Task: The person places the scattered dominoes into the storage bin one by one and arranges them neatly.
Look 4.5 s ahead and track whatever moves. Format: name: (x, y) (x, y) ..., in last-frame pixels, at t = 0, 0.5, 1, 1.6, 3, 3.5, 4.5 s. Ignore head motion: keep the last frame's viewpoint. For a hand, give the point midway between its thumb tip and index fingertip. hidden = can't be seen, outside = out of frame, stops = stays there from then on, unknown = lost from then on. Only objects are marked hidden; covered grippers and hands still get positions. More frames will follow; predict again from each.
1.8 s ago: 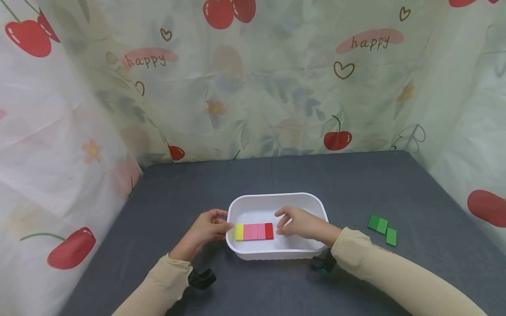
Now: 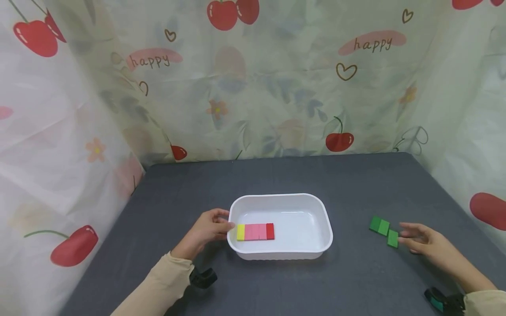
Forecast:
light green domino: (393, 238) (393, 238) (392, 238) (395, 218) (296, 221) (290, 228) (287, 231)
right hand: (393, 227) (385, 236) (385, 236) (388, 217) (295, 220) (289, 227) (286, 229)

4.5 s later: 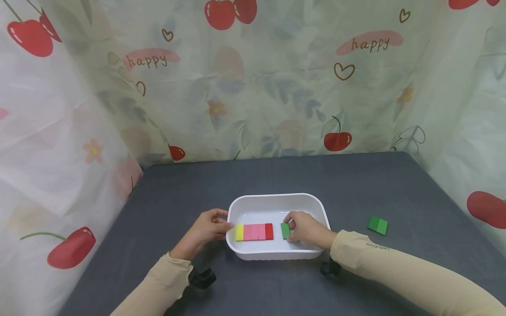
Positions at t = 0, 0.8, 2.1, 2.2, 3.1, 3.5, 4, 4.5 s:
right hand: (285, 229) (279, 229) (281, 221) (282, 220) (343, 186) (374, 195) (382, 215) (379, 223)

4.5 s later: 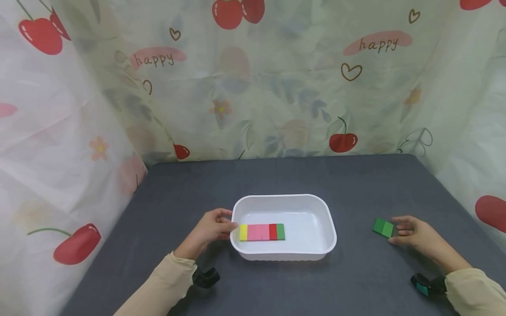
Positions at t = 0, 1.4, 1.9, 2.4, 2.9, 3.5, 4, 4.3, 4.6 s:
light green domino: (387, 229) (378, 205) (348, 195) (318, 200) (298, 218) (292, 230) stops
right hand: (385, 226) (374, 205) (344, 193) (315, 199) (296, 216) (292, 228) stops

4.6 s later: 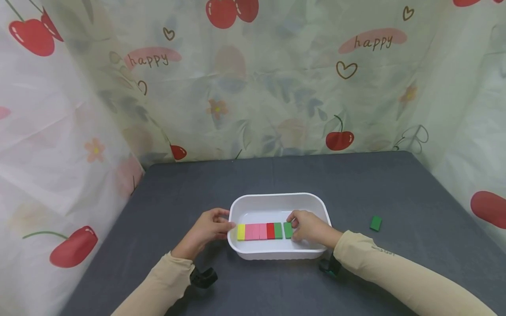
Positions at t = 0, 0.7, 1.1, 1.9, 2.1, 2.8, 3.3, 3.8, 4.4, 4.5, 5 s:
right hand: (289, 229) (288, 229) (287, 229) (289, 221) (294, 212) (351, 180) (374, 202) (375, 216) (371, 220) stops

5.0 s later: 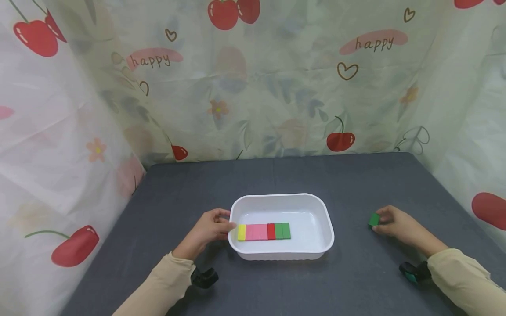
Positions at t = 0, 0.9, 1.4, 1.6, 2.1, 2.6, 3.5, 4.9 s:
dark green domino: (374, 220) (336, 196) (310, 205) (303, 212) (296, 222) (295, 227) (295, 230) hidden
right hand: (370, 218) (332, 195) (307, 204) (300, 211) (293, 221) (294, 226) (296, 228) unknown

